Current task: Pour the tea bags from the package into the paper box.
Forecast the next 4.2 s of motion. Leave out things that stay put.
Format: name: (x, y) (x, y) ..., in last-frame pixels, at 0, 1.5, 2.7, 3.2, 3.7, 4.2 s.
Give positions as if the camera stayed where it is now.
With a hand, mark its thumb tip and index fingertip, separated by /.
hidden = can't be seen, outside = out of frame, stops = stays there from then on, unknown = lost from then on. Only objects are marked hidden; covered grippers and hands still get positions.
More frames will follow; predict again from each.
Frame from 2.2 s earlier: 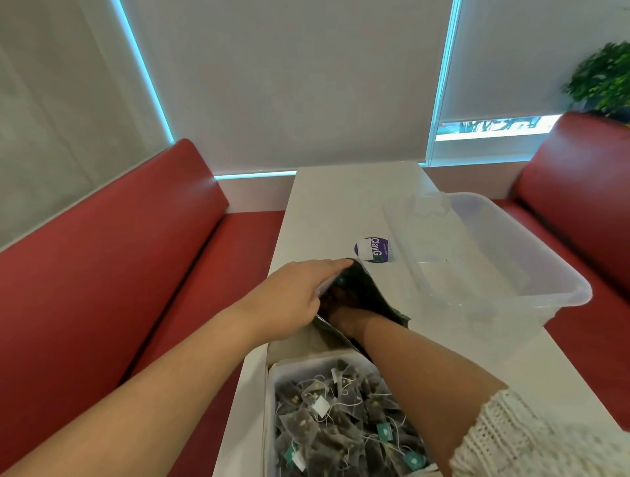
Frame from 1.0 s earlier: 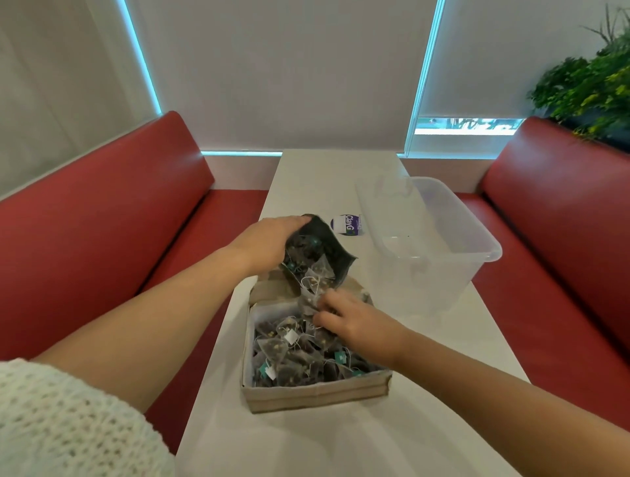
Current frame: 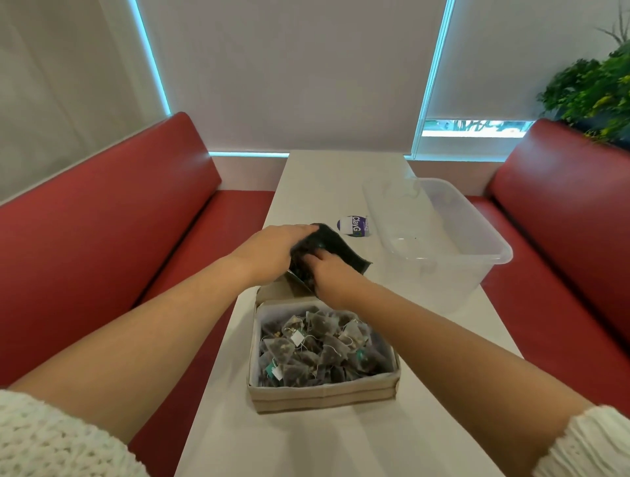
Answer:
handful of pyramid tea bags: hidden (308, 272) (330, 297) (323, 333) hidden hidden
left hand: (286, 248)/(318, 223) (292, 245)/(321, 224) (290, 248)/(320, 224) (289, 249)/(319, 225) (298, 243)/(329, 223) (289, 245)/(325, 223)
right hand: (314, 281)/(301, 255) (321, 270)/(316, 268) (332, 298)/(323, 287) (338, 336)/(322, 337) (303, 266)/(302, 256) (304, 278)/(306, 266)

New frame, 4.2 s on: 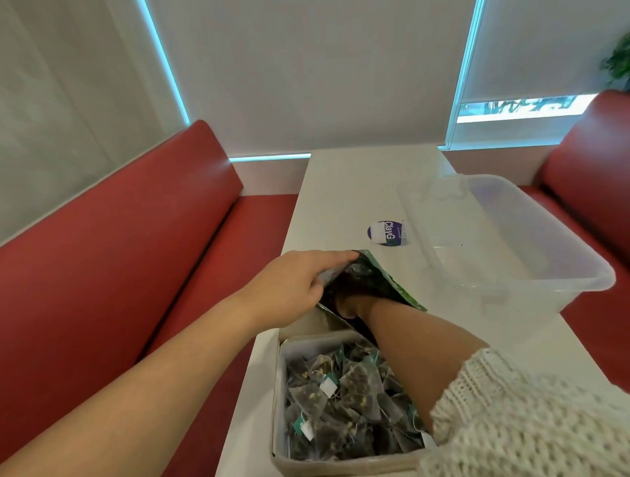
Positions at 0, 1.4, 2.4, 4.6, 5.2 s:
green tea pouch: (364, 282) (364, 293) (363, 298) (362, 282) (360, 283)
handful of pyramid tea bags: hidden (329, 391) (331, 409) hidden hidden
left hand: (314, 276)/(357, 246) (309, 280)/(348, 249) (313, 287)/(349, 256) (310, 275)/(353, 244) (318, 274)/(345, 252)
right hand: (333, 302)/(335, 286) (339, 402)/(321, 377) (375, 362)/(363, 348) (333, 303)/(334, 294) (327, 290)/(330, 284)

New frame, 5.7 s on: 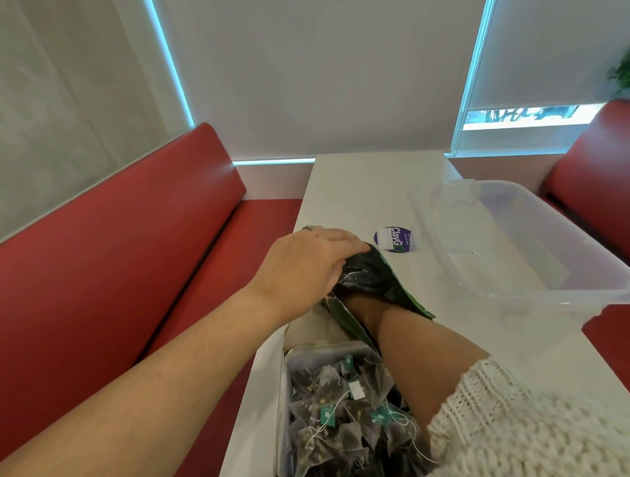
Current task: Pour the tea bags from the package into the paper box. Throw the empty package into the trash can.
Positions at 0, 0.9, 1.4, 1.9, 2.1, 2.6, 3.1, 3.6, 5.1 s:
green tea pouch: (372, 281) (378, 282) (383, 296) (387, 298) (388, 300) (382, 296) (360, 295) (344, 239) (339, 155)
handful of pyramid tea bags: hidden (356, 322) (382, 425) (390, 417) (387, 413) hidden hidden hidden hidden
left hand: (338, 257)/(367, 243) (348, 265)/(373, 247) (343, 264)/(370, 249) (345, 266)/(372, 249) (349, 269)/(376, 250) (336, 267)/(365, 246) (334, 271)/(329, 249) (293, 202)/(292, 198) (271, 219)/(283, 206)
right hand: (337, 303)/(338, 300) (358, 324)/(347, 309) (392, 421)/(360, 398) (395, 421)/(370, 392) (405, 417)/(374, 403) (408, 381)/(419, 386) (415, 291)/(412, 286) (401, 273)/(417, 208) (422, 228)/(435, 186)

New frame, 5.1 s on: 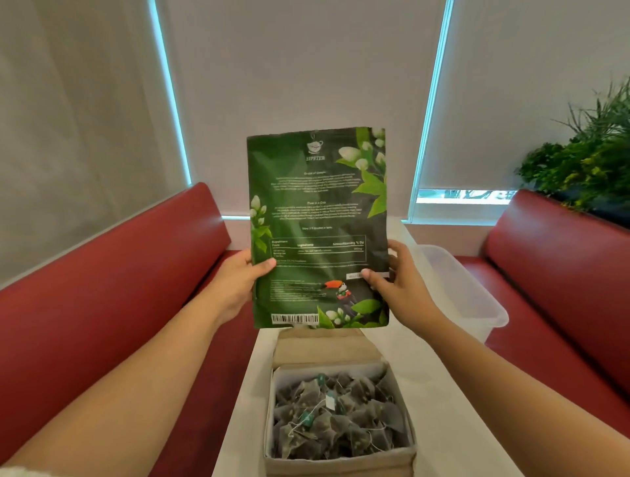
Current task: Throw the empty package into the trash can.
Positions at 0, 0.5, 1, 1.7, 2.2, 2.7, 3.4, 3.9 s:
green tea pouch: (318, 228) (323, 255) (346, 330) (158, 469) outside outside outside outside
left hand: (276, 263)/(283, 255) (278, 271)/(287, 263) (280, 292)/(298, 306) outside/(73, 454) outside outside outside outside
right hand: (364, 271)/(371, 248) (376, 262)/(366, 249) (393, 293)/(385, 291) (204, 451)/(193, 439) outside outside outside outside

